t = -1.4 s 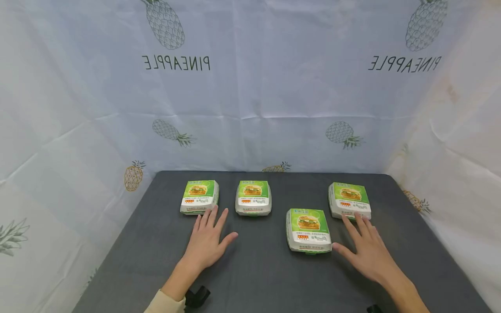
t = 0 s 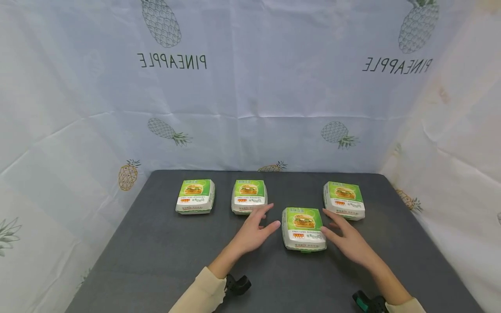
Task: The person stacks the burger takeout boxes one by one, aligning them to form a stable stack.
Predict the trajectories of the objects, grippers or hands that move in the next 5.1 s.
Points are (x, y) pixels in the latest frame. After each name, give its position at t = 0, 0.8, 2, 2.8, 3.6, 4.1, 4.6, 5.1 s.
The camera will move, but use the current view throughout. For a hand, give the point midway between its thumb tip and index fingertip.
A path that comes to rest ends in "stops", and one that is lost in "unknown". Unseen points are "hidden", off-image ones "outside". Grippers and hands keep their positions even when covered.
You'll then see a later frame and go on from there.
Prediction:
green and white burger box: (304, 229) (305, 229) (284, 232) (272, 240) stops
left hand: (277, 215) (295, 222) (273, 225) (260, 233) (261, 235) stops
right hand: (325, 220) (320, 222) (297, 224) (285, 232) (291, 230) (307, 223) (317, 220) (336, 207)

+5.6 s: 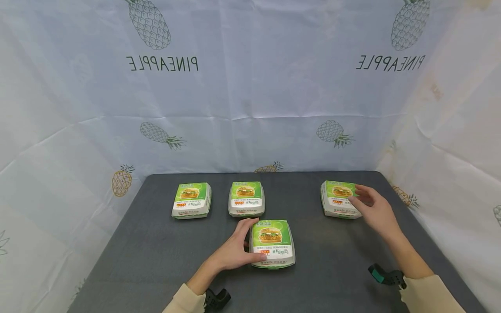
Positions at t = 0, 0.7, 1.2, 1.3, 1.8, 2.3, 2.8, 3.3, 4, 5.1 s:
green and white burger box: (341, 199) (341, 199) (341, 199) (342, 199) (340, 199) (334, 197) (326, 195) (318, 198) (307, 212) (290, 227)
right hand: (356, 192) (359, 195) (357, 197) (357, 197) (355, 198) (351, 194) (344, 193) (336, 197) (323, 209) (306, 225)

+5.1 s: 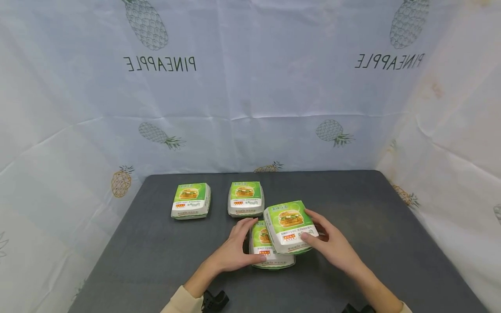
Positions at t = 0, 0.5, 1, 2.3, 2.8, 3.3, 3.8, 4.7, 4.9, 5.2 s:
green and white burger box: (268, 250) (270, 259) (272, 262) stops
green and white burger box: (290, 227) (283, 230) (276, 231) stops
left hand: (262, 239) (263, 236) (259, 232) (257, 229) (244, 215) (237, 204) (242, 201) (241, 199) (241, 199) (240, 195)
right hand: (305, 225) (299, 226) (293, 232) stops

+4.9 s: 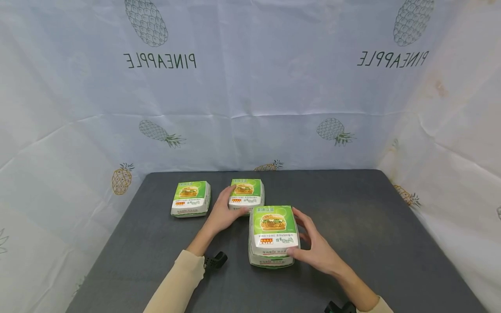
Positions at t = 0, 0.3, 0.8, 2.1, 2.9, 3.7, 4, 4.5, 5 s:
green and white burger box: (275, 230) (274, 230) (274, 231) (275, 237) (275, 249) stops
green and white burger box: (247, 194) (246, 190) (246, 182) (263, 197) (267, 207) (275, 209) (276, 212) (277, 216) (277, 217)
left hand: (241, 197) (240, 194) (238, 184) (256, 201) (261, 211) (261, 214) (258, 216) stops
right hand: (291, 230) (290, 230) (290, 230) (290, 230) (301, 218) (297, 212) (298, 214) (299, 217) (302, 220)

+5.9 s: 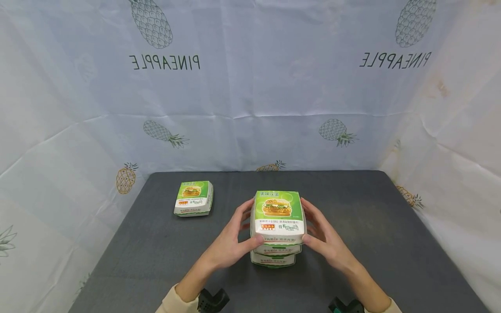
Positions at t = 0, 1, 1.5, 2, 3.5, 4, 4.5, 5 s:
green and white burger box: (193, 198) (193, 198) (193, 198) (193, 198) (197, 197) (203, 192) (210, 187) (219, 180)
left hand: (258, 218) (250, 218) (222, 203) (197, 195) (188, 197) (194, 193) (201, 187) (211, 181)

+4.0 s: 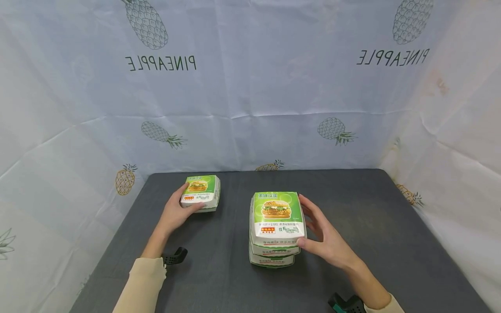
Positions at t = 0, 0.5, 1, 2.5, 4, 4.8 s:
green and white burger box: (278, 218) (279, 218) (278, 218) (277, 220) (276, 235) (276, 235)
green and white burger box: (200, 193) (207, 188) (216, 181) (252, 174) (276, 191) (277, 197)
left hand: (192, 194) (199, 188) (208, 182) (244, 177) (263, 198) (257, 204)
right hand: (300, 219) (300, 219) (299, 219) (299, 219) (305, 195) (306, 200)

